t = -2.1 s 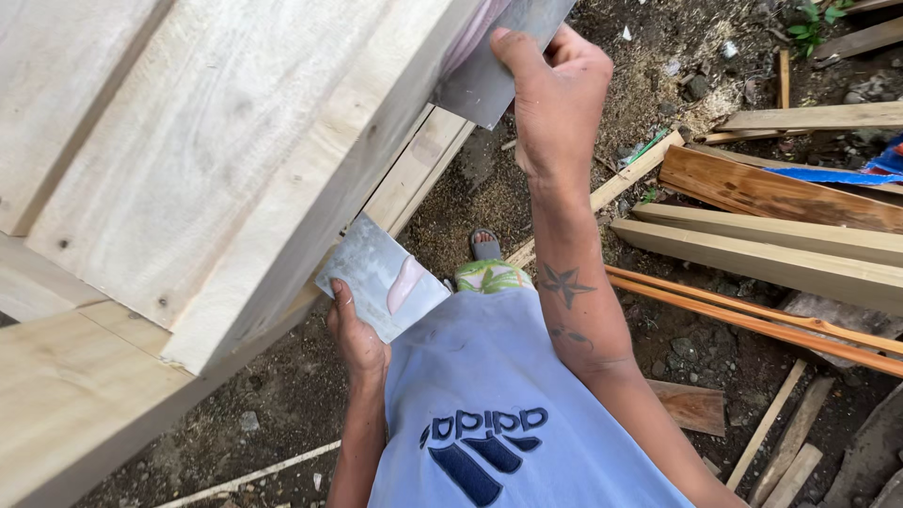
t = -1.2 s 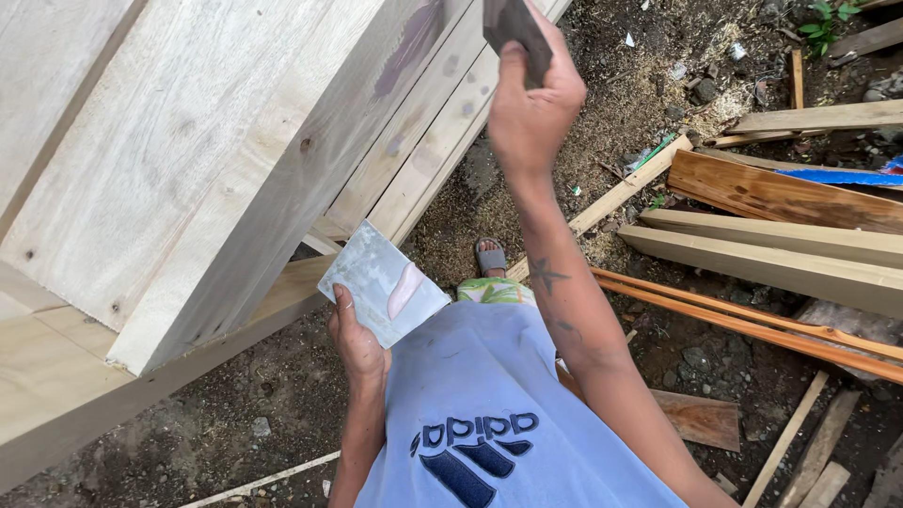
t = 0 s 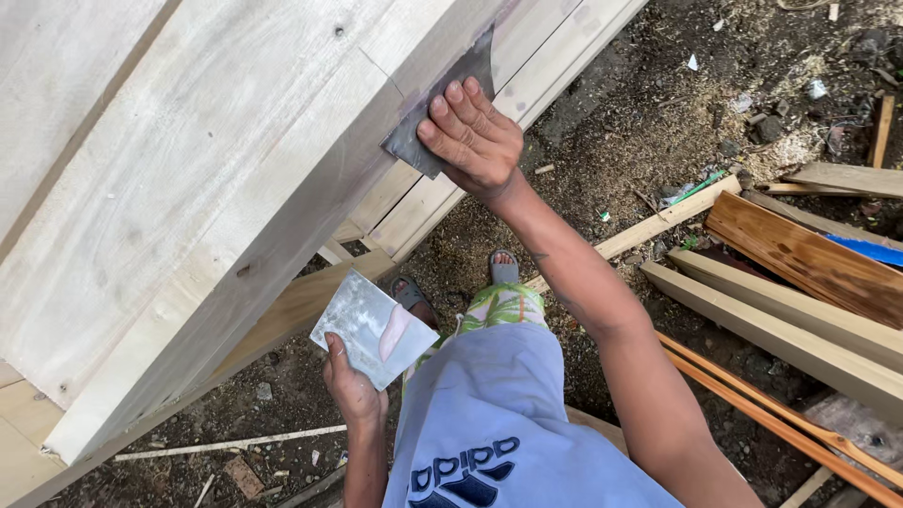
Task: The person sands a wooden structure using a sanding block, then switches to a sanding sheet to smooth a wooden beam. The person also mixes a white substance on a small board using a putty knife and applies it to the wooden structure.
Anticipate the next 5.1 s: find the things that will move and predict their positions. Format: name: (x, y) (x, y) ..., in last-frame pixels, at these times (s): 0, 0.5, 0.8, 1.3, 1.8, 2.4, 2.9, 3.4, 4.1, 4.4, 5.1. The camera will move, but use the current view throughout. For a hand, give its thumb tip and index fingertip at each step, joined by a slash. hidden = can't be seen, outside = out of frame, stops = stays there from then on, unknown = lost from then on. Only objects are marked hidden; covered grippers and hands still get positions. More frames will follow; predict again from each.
large metal putty plate: (372, 330) (393, 299) (392, 290) (381, 288) (391, 314) (387, 309) (369, 315) (351, 316) (375, 326) (381, 317) (371, 311)
small metal putty scraper: (443, 110) (516, 223) (480, 327) (497, 334) (478, 79) (503, 134) (512, 72) (372, 219) (421, 137) (399, 188) (392, 193)
left hand: (328, 336)/(349, 313) (341, 309)/(367, 281) (350, 312)/(384, 277) (334, 314)/(369, 279) (344, 328)/(366, 300) (341, 314)/(364, 294) (321, 313)/(349, 294) (305, 308)/(336, 293) (330, 328)/(354, 308) (336, 319)/(360, 302) (329, 306)/(357, 291)
right hand: (430, 125)/(417, 122) (500, 244)/(498, 233) (466, 351)/(455, 338) (469, 354)/(474, 349) (453, 123)/(453, 102) (490, 153)/(484, 140) (512, 84)/(509, 53) (385, 212)/(377, 205) (398, 158)/(400, 146) (395, 205)/(382, 195) (408, 204)/(398, 191)

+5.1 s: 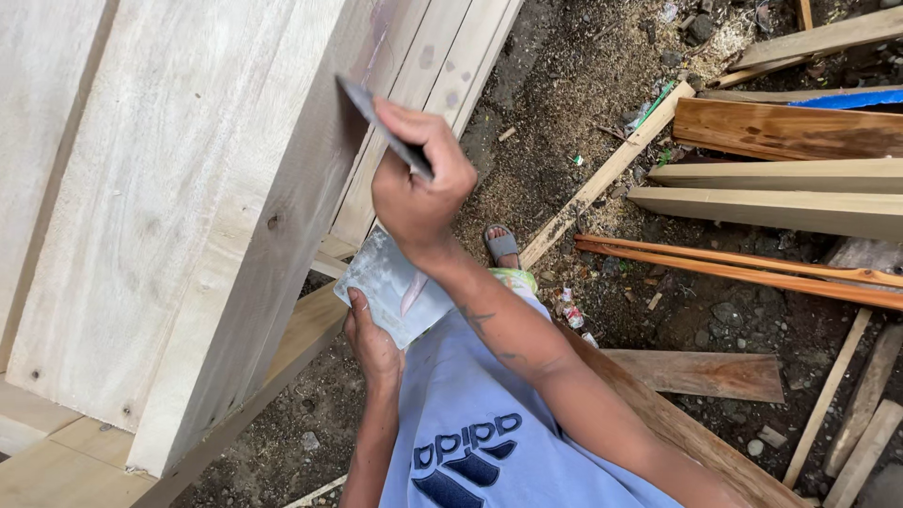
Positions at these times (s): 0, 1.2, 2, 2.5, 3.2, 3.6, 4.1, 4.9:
large metal putty plate: (392, 286) (413, 280) (391, 259) (381, 269) (381, 305) (382, 296) (399, 255) (423, 277)
small metal putty scraper: (382, 127) (515, 240) (488, 274) (502, 211) (398, 61) (342, 160) (486, 249) (523, 222)
left hand: (351, 292)/(372, 274) (367, 312)/(380, 268) (360, 282)/(395, 293) (334, 292)/(358, 259) (338, 319)/(361, 300) (339, 305)/(366, 290) (356, 282)/(377, 253) (370, 304)/(382, 264)
right hand: (400, 136)/(388, 120) (513, 239)/(501, 244) (487, 283)/(482, 281) (512, 219)/(495, 206) (390, 98)/(395, 35) (343, 208)/(340, 141) (494, 259)/(481, 254) (535, 232)/(509, 228)

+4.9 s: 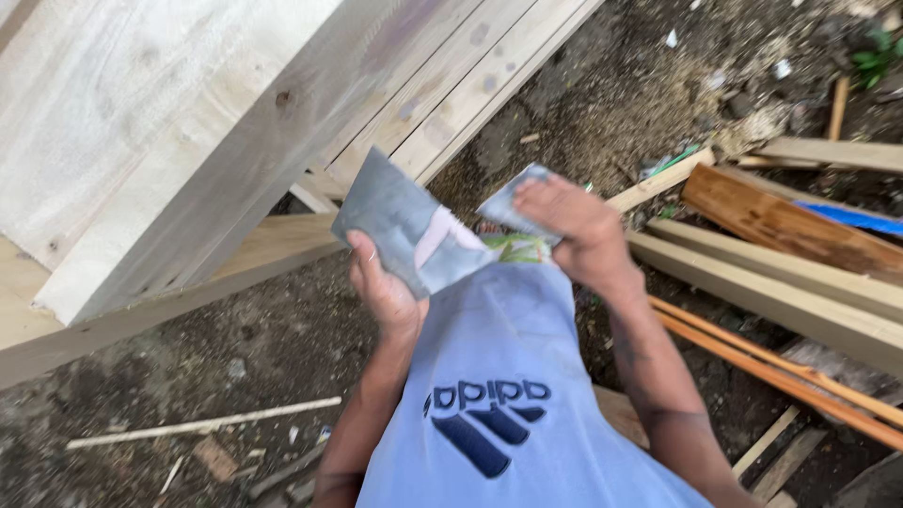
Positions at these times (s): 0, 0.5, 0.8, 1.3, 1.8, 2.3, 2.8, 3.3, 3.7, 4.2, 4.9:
large metal putty plate: (408, 226) (411, 197) (363, 218) (357, 257) (357, 251) (352, 252) (351, 254) (365, 254) (366, 257) (288, 324) (212, 416)
small metal putty scraper: (525, 202) (517, 212) (539, 154) outside outside (422, 10) (371, 84) (431, 228) (465, 254) (431, 260) (369, 110)
left hand: (346, 233)/(370, 200) (372, 222)/(409, 213) (314, 252)/(344, 220) (304, 276)/(332, 251) (302, 262)/(334, 243) (299, 260)/(334, 245) (297, 262)/(332, 245) (308, 262)/(346, 236) (330, 290)/(371, 264) (228, 381)/(255, 324) (129, 471)/(164, 401)
right hand: (533, 217)/(510, 203) (516, 243)/(489, 221) (562, 158)/(525, 144) outside outside (398, 50)/outside (362, 122)/(367, 58) (450, 224)/(418, 202) (461, 281)/(439, 281) (436, 264)/(419, 256) (368, 135)/(333, 119)

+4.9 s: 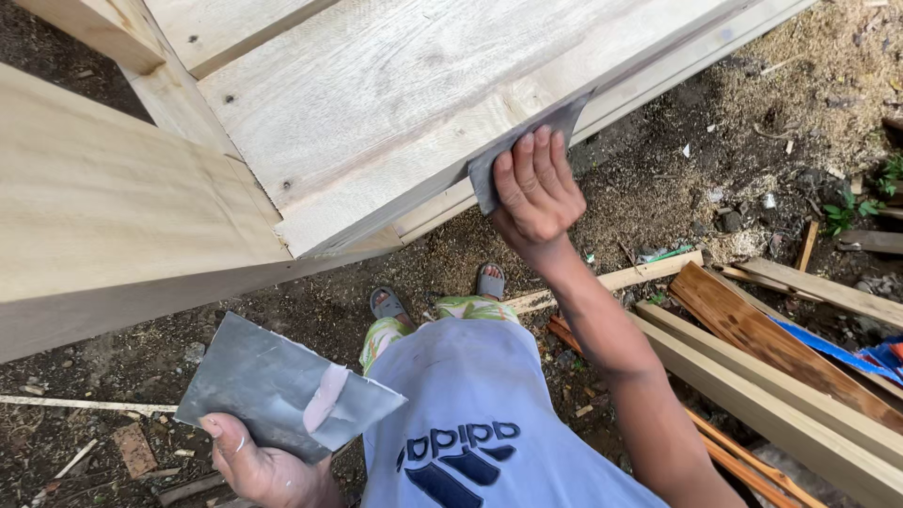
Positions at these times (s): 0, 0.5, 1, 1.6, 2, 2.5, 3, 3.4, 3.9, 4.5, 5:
large metal putty plate: (282, 388) (306, 350) (321, 370) (213, 420) (242, 402) (300, 387) (317, 441) (272, 426) (249, 362) (291, 362) (318, 363)
small metal putty scraper: (525, 150) (470, 339) (420, 376) (429, 228) (422, 231) (413, 201) (458, 237) (440, 258) (426, 237) (396, 439) (430, 411)
left hand: (203, 424)/(232, 362) (236, 409)/(287, 356) (276, 416)/(330, 415) (142, 486)/(183, 414) (183, 459)/(216, 398) (260, 435)/(272, 388) (276, 492)/(285, 447) (221, 472)/(242, 422) (180, 404)/(210, 355) (227, 416)/(266, 340) (277, 413)/(290, 337)
right hand: (510, 169)/(495, 148) (473, 351)/(469, 342) (429, 416)/(399, 419) (433, 267)/(402, 277) (424, 271)/(389, 265) (420, 232)/(380, 222) (455, 271)/(428, 276) (415, 283)/(406, 259) (422, 266)/(393, 246) (408, 479)/(385, 479) (441, 455)/(415, 450)

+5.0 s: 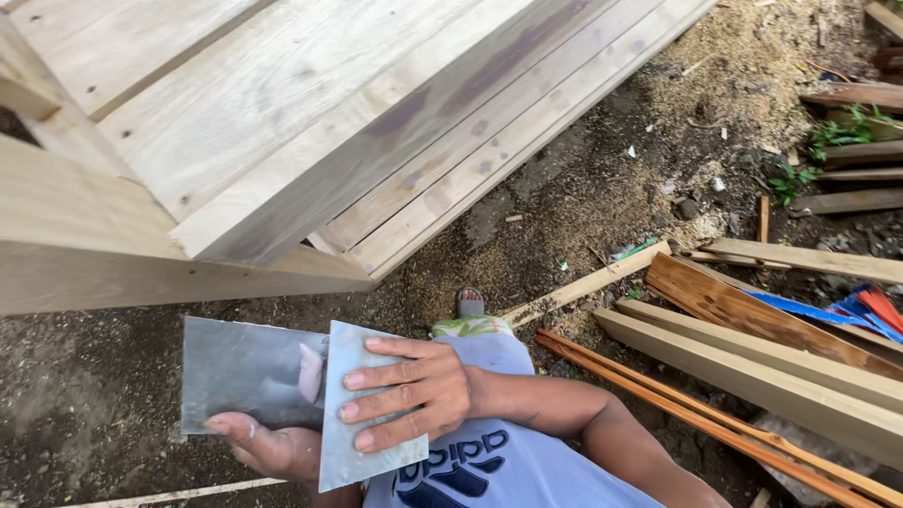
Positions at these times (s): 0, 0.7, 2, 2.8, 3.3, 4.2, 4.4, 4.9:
large metal putty plate: (261, 378) (273, 380) (310, 381) outside outside outside outside outside
small metal putty scraper: (372, 404) (392, 343) (450, 295) (422, 332) (283, 483) outside outside outside
left hand: (214, 426)/(235, 360) (216, 424)/(237, 364) (260, 432)/(270, 385) outside outside outside outside outside
right hand: (388, 445)/(361, 443) (386, 383)/(378, 364) (461, 302)/(455, 294) (428, 336)/(423, 324) (292, 476)/(284, 474) outside outside outside

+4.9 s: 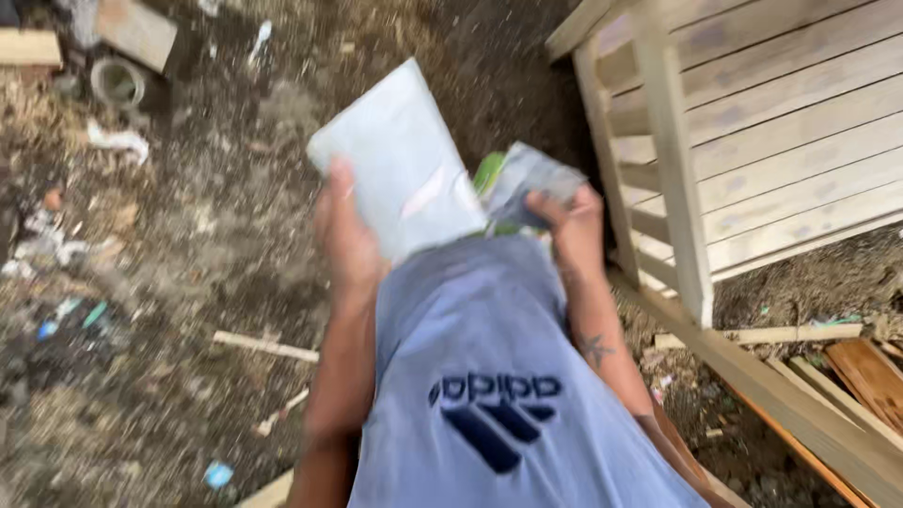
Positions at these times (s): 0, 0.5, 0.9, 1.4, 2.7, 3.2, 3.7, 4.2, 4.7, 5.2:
large metal putty plate: (399, 162) outside outside outside outside outside outside outside outside outside
small metal putty scraper: (533, 186) outside outside outside outside outside outside outside outside outside
left hand: (331, 167)/(369, 155) outside outside outside outside outside outside outside outside outside
right hand: (530, 203)/(538, 183) outside outside outside outside outside outside outside outside outside

